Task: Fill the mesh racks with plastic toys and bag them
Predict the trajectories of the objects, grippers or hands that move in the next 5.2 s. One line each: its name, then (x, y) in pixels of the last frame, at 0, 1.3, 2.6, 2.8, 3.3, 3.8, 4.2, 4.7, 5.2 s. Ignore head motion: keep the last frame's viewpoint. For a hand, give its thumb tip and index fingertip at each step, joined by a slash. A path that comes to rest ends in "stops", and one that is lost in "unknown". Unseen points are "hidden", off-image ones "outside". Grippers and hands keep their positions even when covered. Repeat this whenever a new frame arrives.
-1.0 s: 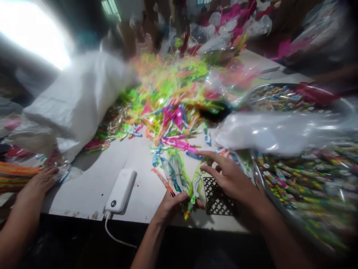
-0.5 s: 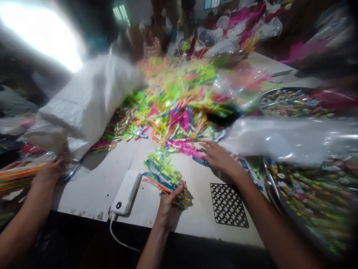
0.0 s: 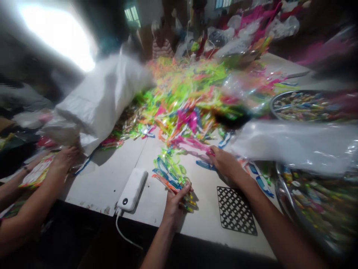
bunch of colorful plastic toys: (173, 176) (173, 176) (170, 182) (171, 184) (171, 182) (169, 182) (168, 182) (169, 183) (181, 179)
small bunch of pink plastic toys: (195, 148) hidden (169, 175) (170, 178) (169, 175) (169, 174) (169, 174) (172, 176) (185, 173)
light green plastic toy: hidden hidden hidden hidden (222, 117) (206, 122) (200, 130) (196, 158) (227, 160)
orange plastic toy: (164, 182) (165, 183) hidden hidden hidden hidden hidden hidden (157, 195)
left hand: (190, 184)/(189, 184) (189, 184)/(188, 183) (180, 180)/(179, 180) (181, 182)/(178, 182) (180, 180)/(180, 182) (181, 181)/(180, 181) (181, 181)/(180, 181) (183, 176)/(181, 180) (173, 184)/(173, 185)

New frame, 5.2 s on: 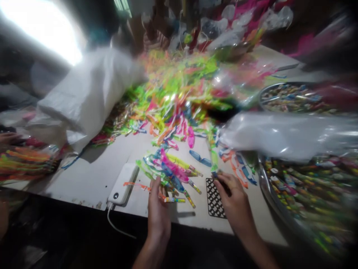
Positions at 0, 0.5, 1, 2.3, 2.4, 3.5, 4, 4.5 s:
black mesh rack: (216, 198) (209, 207) (215, 206) (215, 203) (208, 195) (206, 188) (204, 194) (205, 195)
light green plastic toy: (214, 152) (218, 155) (256, 171) (240, 180) (236, 174) (234, 174) stops
orange plastic toy: (144, 188) (128, 230) (174, 181) (196, 200) (192, 187) (240, 195) (240, 193) (241, 192)
left hand: (160, 177)/(161, 178) (145, 202)/(152, 198) (204, 193)/(195, 181) (204, 201)/(207, 186) (203, 197)/(203, 184) (209, 199)/(213, 190) (185, 192)/(178, 179) (185, 196)/(181, 180)
right hand: (216, 182)/(214, 175) (213, 188)/(212, 183) (218, 189)/(221, 181) (217, 190)/(214, 190) (214, 183)/(212, 183) (218, 190)/(215, 185) (217, 190)/(216, 185) (215, 190)/(217, 188)

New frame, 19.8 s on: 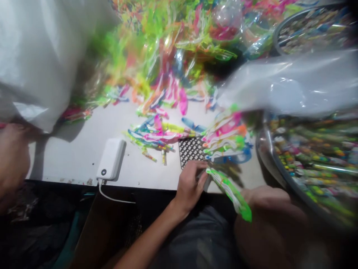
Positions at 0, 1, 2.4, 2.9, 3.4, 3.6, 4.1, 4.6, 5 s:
black mesh rack: (192, 152) (191, 151) (192, 154) (202, 167) (199, 164) (199, 165) (200, 166) (206, 168) (212, 165)
light green plastic toy: (222, 120) (222, 121) (223, 121) (225, 129) (218, 128) (218, 128) (227, 120) (235, 119) (268, 124)
orange plastic toy: (229, 135) (229, 138) (231, 134) (241, 148) (234, 144) (234, 144) (235, 143) (243, 140) (264, 149)
pink plastic toy: (225, 127) (224, 130) (226, 128) (231, 140) (225, 136) (224, 136) (225, 136) (232, 134) (256, 142)
green plastic toy: (227, 146) (225, 148) (229, 144) (242, 158) (234, 154) (235, 154) (233, 154) (241, 151) (264, 160)
blue plastic toy: (232, 156) (230, 160) (234, 153) (254, 166) (245, 163) (246, 163) (245, 163) (252, 159) (269, 170)
bright green plastic toy: (230, 193) (239, 181) (235, 162) (256, 175) (247, 172) (248, 172) (247, 172) (256, 168) (272, 182)
pink plastic toy: hidden (157, 135) (158, 132) (180, 121) (173, 125) (186, 117) (210, 129) (219, 128) (245, 132)
pink plastic toy: hidden hidden hidden (183, 134) (183, 134) (183, 134) (183, 134) (183, 134) (183, 115)
left hand: (206, 173)/(208, 169) (205, 171)/(208, 168) (166, 157)/(164, 159) (191, 168)/(187, 159) (190, 149)/(190, 145) (192, 148)/(193, 145) (194, 150)/(198, 145) (198, 144)/(209, 139) (190, 140)/(191, 136)
right hand: (254, 211)/(243, 196) (223, 175)/(226, 174) (201, 165)/(206, 162) (216, 175)/(219, 181) (212, 170)/(217, 179) (212, 169)/(218, 179) (211, 169)/(217, 179) (219, 171)/(223, 186) (227, 174)/(231, 189)

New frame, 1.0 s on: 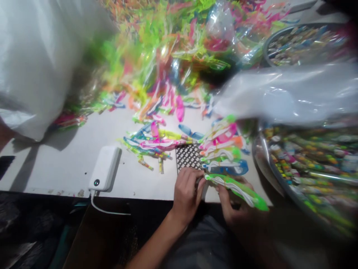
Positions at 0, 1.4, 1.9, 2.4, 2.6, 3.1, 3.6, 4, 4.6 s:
black mesh rack: (189, 158) (190, 161) (200, 174) (197, 172) (197, 173) (199, 174) (204, 175) (210, 172) (202, 164)
light green plastic toy: (219, 129) (219, 128) (222, 135) (215, 135) (215, 134) (223, 127) (231, 126) (264, 131) (235, 120)
orange plastic toy: (226, 145) (228, 141) (238, 154) (232, 150) (231, 150) (232, 149) (240, 147) (260, 156) (236, 143)
pink plastic toy: (222, 137) (223, 135) (229, 146) (222, 143) (221, 142) (222, 142) (228, 141) (253, 148) (228, 137)
green plastic toy: (223, 155) (227, 151) (239, 165) (232, 161) (233, 160) (231, 161) (238, 158) (262, 167) (234, 153)
blue plastic toy: (228, 167) (231, 159) (252, 173) (243, 170) (244, 170) (243, 170) (249, 166) (267, 177) (243, 164)
bright green plastic toy: (238, 190) (233, 169) (255, 182) (246, 179) (246, 179) (246, 179) (254, 175) (270, 190) (246, 173)
pink plastic toy: (154, 142) (155, 139) (177, 129) (170, 132) (183, 124) (207, 136) (216, 135) (241, 138) (217, 129)
pink plastic toy: hidden hidden (180, 141) (180, 141) (180, 141) (180, 141) (180, 141) (180, 122) (176, 139)
left hand: (203, 179)/(206, 176) (163, 165)/(161, 166) (189, 178)/(185, 167) (188, 156)/(188, 153) (189, 155)/(190, 152) (192, 157)/(195, 152) (196, 151)/(206, 145) (187, 147)/(189, 143) (194, 150)/(180, 140)
right hand: (221, 183)/(224, 182) (199, 173)/(204, 169) (214, 182)/(217, 189) (210, 178)/(215, 186) (210, 177)/(216, 187) (209, 177)/(216, 187) (217, 179)/(222, 194) (226, 181)/(230, 197) (211, 173)/(216, 182)

